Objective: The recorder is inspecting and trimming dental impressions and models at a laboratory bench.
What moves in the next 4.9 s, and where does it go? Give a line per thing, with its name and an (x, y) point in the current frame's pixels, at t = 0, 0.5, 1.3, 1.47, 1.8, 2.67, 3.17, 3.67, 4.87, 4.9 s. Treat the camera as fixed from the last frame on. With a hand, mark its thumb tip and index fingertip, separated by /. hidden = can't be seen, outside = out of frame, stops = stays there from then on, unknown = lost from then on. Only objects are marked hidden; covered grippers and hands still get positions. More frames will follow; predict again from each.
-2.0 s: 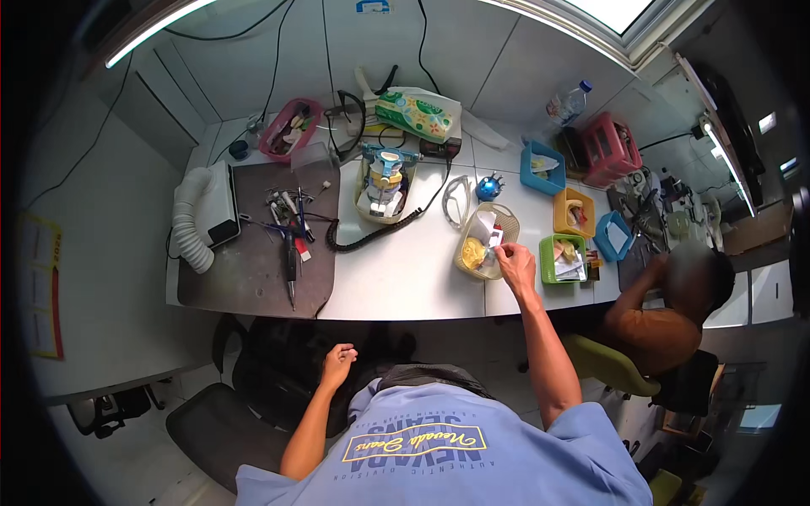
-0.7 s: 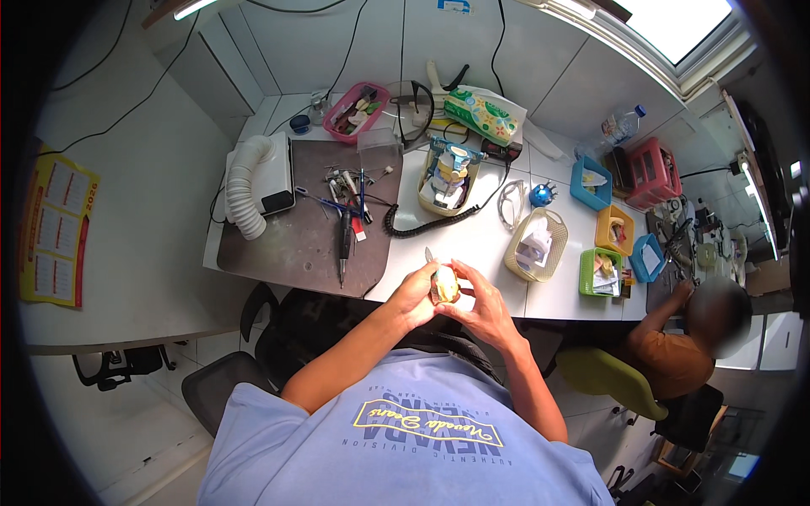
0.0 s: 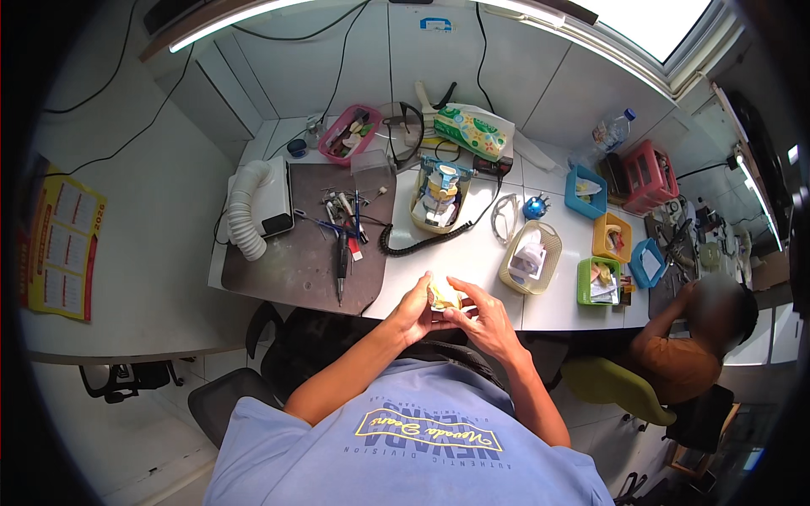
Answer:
yellow dental cast on metal impression tray: (443, 297) (433, 302) (426, 304) (428, 305) (411, 301) (432, 280) stops
left hand: (426, 272)/(454, 284) (422, 275)/(435, 288) (421, 270)/(431, 283) (424, 272)/(434, 283) (386, 259)/(437, 277) (381, 283)/(390, 282) (404, 298)/(408, 292) (419, 313)/(419, 295) (417, 365)/(416, 341) (416, 376)/(412, 352)
right hand: (445, 313)/(450, 280) (427, 327)/(435, 282) (419, 330)/(426, 281) (421, 329)/(428, 281) (417, 325)/(417, 281) (433, 296)/(425, 268) (445, 311)/(451, 275) (486, 328)/(486, 319) (416, 486)/(418, 485) (410, 490)/(412, 487)

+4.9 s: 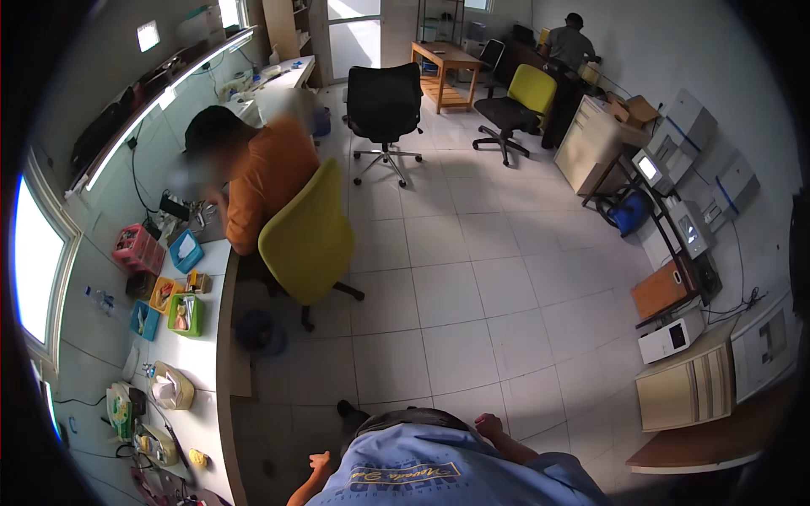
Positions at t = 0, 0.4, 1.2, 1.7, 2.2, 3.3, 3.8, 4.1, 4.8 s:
plaster knife with dark handle: hidden hidden hidden hidden hidden hidden hidden (217, 133) (211, 163)
left hand: (330, 452)/(311, 455) (360, 379)/(357, 380) (448, 261)/(443, 265) (469, 161)/(468, 165) (465, 56)/(468, 62) (381, 34)/(380, 37) (273, 101)/(272, 102) (213, 138)/(211, 138) (213, 166)/(211, 166)
right hand: (476, 425)/(475, 423) (487, 426)/(488, 421) (530, 284)/(530, 286) (538, 212)/(537, 214) (439, 118)/(434, 115) (382, 80)/(372, 74) (355, 76)/(355, 82) (347, 92)/(349, 96) (357, 97)/(360, 100)

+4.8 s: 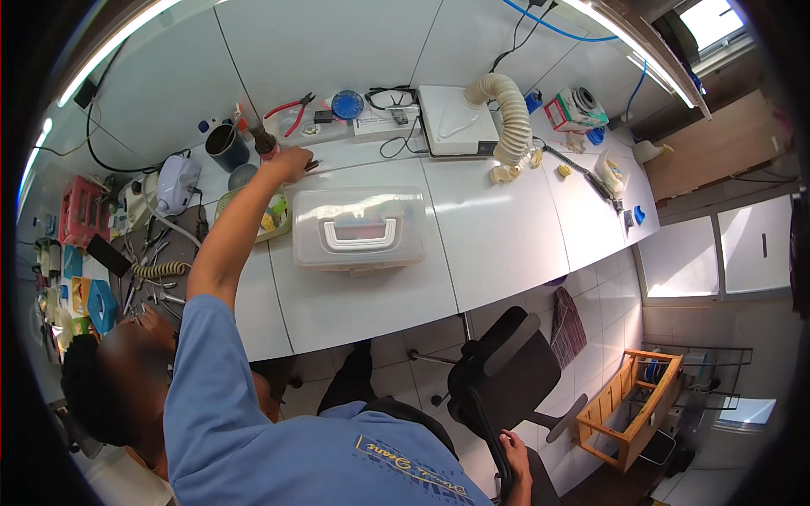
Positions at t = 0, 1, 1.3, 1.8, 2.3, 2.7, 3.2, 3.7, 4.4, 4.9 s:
plaster knife with dark handle: (311, 164) (433, 360) (478, 422) (512, 359) (550, 283) (586, 245) (549, 249) (543, 243) (544, 239) (556, 249)
left hand: (299, 177)/(304, 169) (479, 455)/(463, 449) (472, 430)/(454, 429) (440, 344)/(440, 341) (479, 308)/(472, 301) (473, 294)/(471, 310) (466, 298)/(470, 313) (434, 307)/(437, 330) (439, 303)/(436, 324) (446, 303)/(454, 320)
right hand: (502, 437)/(502, 433) (471, 453)/(479, 435) (480, 437)/(485, 420) (514, 367)/(520, 350) (550, 272)/(548, 298) (586, 240)/(581, 242) (550, 252)/(547, 251) (542, 243)/(542, 241) (545, 238)/(543, 240) (548, 239)/(559, 245)

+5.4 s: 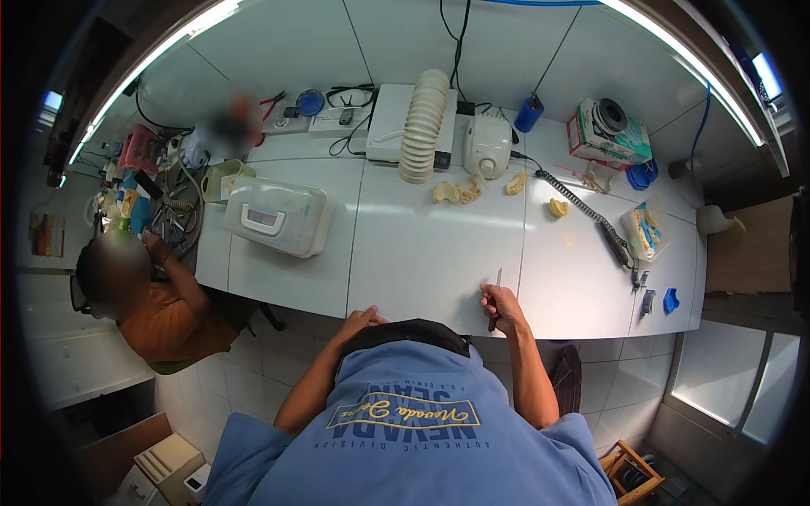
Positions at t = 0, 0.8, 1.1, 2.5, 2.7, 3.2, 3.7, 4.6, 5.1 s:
dental cast on green impression tray: (235, 189) (235, 189) (235, 189) (224, 324) (231, 386) (195, 415) (155, 386) (122, 282) (120, 242)
light green mesh basket: (225, 182) (225, 182) (225, 182) (218, 324) (224, 386) (189, 415) (150, 385) (118, 277) (117, 234)
plaster knife with dark handle: (495, 299) (460, 284) (300, 190) (212, 295) (212, 363) (177, 393) (145, 365) (126, 274) (127, 242)
left hand: (374, 303)/(384, 323) (322, 349)/(331, 351) (311, 397)/(317, 395) (340, 425)/(346, 424) (323, 430)/(330, 428) (303, 440)/(308, 440) (239, 415)/(247, 416) (142, 335)/(146, 333) (114, 275)/(118, 272)
right hand: (483, 284)/(482, 293) (443, 270)/(444, 269) (285, 199)/(294, 198) (215, 303)/(221, 302) (216, 369)/(222, 366) (179, 397)/(181, 392) (147, 371)/(150, 366) (125, 278)/(129, 281) (123, 243)/(128, 240)

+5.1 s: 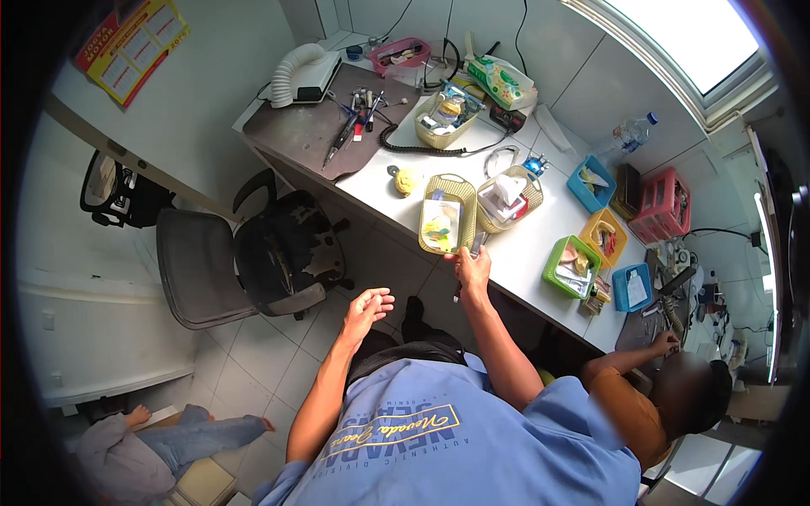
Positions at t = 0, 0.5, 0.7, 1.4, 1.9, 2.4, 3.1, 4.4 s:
yellow dental cast on metal impression tray: (404, 182) (404, 182) (404, 182) (404, 182) (410, 185) (411, 186) (430, 168) (554, 246)
dental cast on green impression tray: (438, 233) (440, 225) (444, 220) (471, 193) stops
light green mesh basket: (447, 215) (448, 205) (451, 199) (485, 163) stops
beige basket with papers: (508, 199) (508, 199) (513, 203) (537, 212) (535, 221) stops
plaster knife with dark handle: (473, 253) (514, 257) (516, 256) (516, 247) (480, 234) (469, 244) (467, 211) (565, 272)
left hand: (380, 296)/(388, 291) (429, 237)/(413, 218) (430, 234)/(427, 216) (451, 213)/(448, 205) (404, 208)/(423, 183) (399, 210)/(424, 182) (421, 195)/(438, 161) (506, 244)/(515, 232)
right hand: (461, 249)/(467, 247) (506, 240)/(510, 248) (511, 244)/(510, 246) (506, 241)/(512, 236) (471, 230)/(477, 224) (460, 239)/(467, 240) (452, 192)/(458, 205) (549, 254)/(559, 263)

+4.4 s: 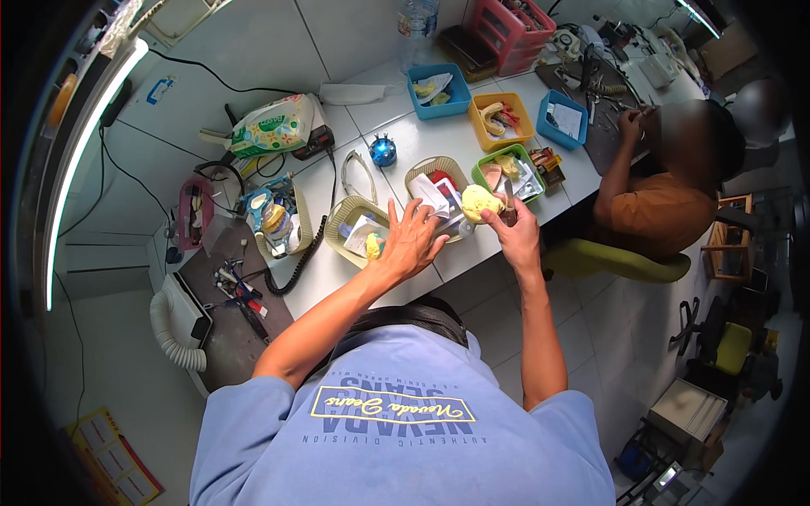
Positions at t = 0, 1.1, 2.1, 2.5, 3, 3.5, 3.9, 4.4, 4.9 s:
yellow dental cast on metal impression tray: (480, 204) (437, 192) (428, 196) stops
dental cast on green impression tray: (375, 247) (375, 247) (358, 238) (350, 234) (329, 257) (322, 247) (315, 249) (312, 254) (310, 246)
plaster knife with dark handle: (510, 205) hidden hidden hidden (349, 271) (351, 277) (336, 285) (333, 287) (330, 278)
left hand: (443, 238)/(437, 219) (444, 230)/(427, 200) (337, 274)/(346, 271) (309, 231)/(357, 244) (304, 229)/(334, 229) (295, 229)/(322, 220) (288, 229)/(312, 226) (283, 234)/(309, 229) (279, 236)/(301, 223)
right hand: (483, 212)/(496, 201) (446, 190)/(453, 174) (368, 250)/(385, 237) (353, 260)/(338, 226) (353, 281)/(342, 256) (352, 289)/(347, 268) (340, 296)/(323, 270) (343, 299)/(320, 274) (337, 292)/(323, 260)

